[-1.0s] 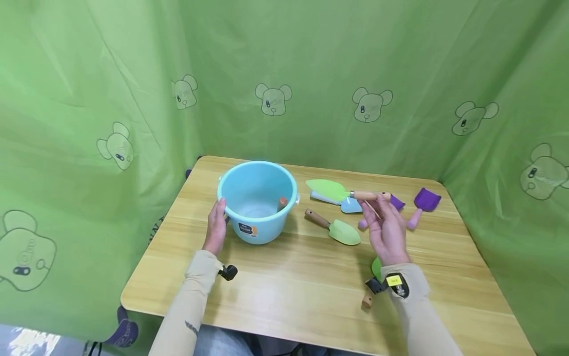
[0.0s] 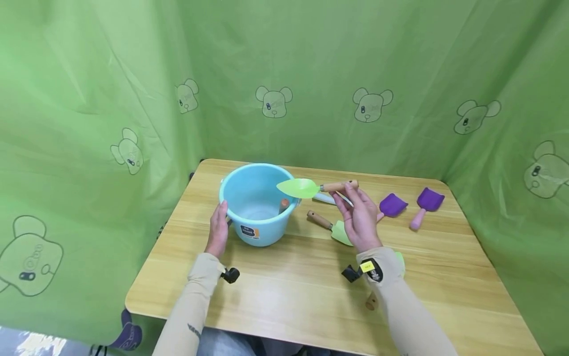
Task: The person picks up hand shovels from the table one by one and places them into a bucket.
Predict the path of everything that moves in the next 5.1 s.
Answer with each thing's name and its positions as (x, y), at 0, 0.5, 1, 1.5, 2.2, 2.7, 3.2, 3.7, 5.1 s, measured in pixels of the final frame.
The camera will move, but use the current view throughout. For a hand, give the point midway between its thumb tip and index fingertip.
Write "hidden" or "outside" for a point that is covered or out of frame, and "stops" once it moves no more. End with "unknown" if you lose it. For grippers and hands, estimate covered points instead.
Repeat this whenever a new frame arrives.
green trowel with wooden handle: (317, 188) (307, 186) (298, 189) (292, 192) (286, 203) (289, 201) stops
right hand: (360, 185) (347, 181) (335, 182) (322, 179) (303, 192) (307, 195) (335, 207) (386, 232) (385, 300)

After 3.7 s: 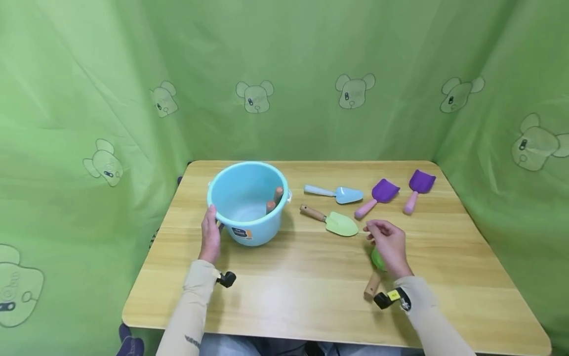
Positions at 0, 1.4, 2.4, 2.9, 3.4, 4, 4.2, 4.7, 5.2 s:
green trowel with wooden handle: (378, 269) (379, 266) (383, 255) (392, 245) (400, 239) (404, 238) (405, 238) (405, 234) (403, 229)
right hand: (377, 221) (379, 289) (411, 278) (426, 258) (436, 243) (441, 242) (442, 241) (445, 236) (443, 230)

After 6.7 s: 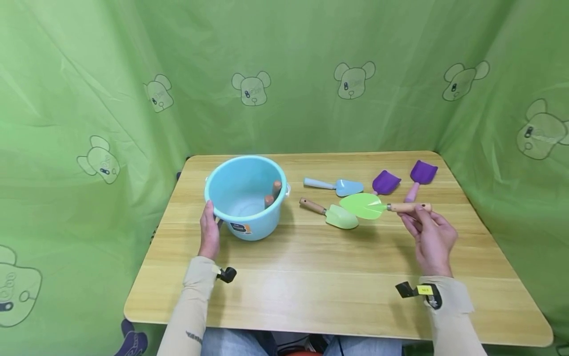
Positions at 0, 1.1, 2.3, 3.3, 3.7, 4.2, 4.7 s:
green trowel with wooden handle: (385, 207) (363, 195) (312, 177) (271, 181) (267, 192) (267, 200) (272, 196)
right hand: (426, 205) (403, 189) (356, 169) (302, 168) (286, 180) (283, 192) (294, 194)

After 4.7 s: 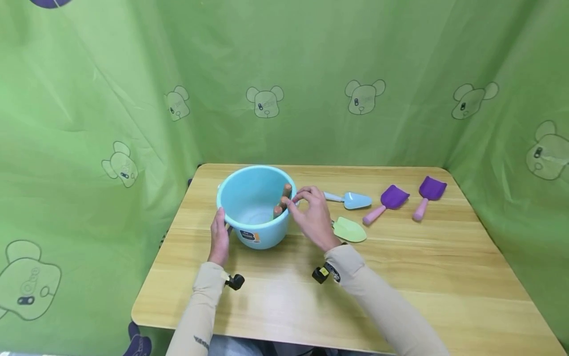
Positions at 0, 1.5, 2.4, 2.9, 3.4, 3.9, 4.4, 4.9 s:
purple shovel with pink handle: (427, 198) (427, 198) (427, 198) (433, 196) (435, 199) (441, 205) (449, 212) (451, 217)
right hand: (303, 203) (440, 241) (426, 220) (436, 219) (450, 218) (464, 218) (483, 223) (490, 226)

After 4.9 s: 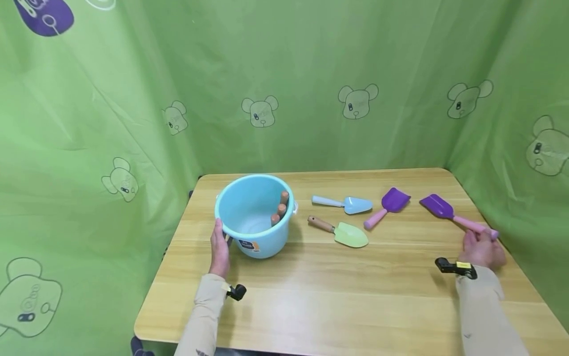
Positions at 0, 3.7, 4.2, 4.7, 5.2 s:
purple shovel with pink handle: (453, 217) hidden (415, 193) (402, 191) (390, 188)

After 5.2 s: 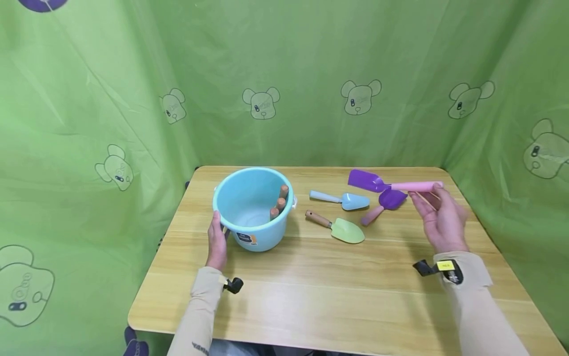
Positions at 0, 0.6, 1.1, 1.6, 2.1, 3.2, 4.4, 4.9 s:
purple shovel with pink handle: (389, 186) (376, 184) (363, 183) (344, 182) (320, 180) (281, 196) (271, 211) (271, 214)
right hand: (444, 184) (430, 181) (413, 177) (394, 172) (368, 168) (323, 179) (295, 198) (290, 206)

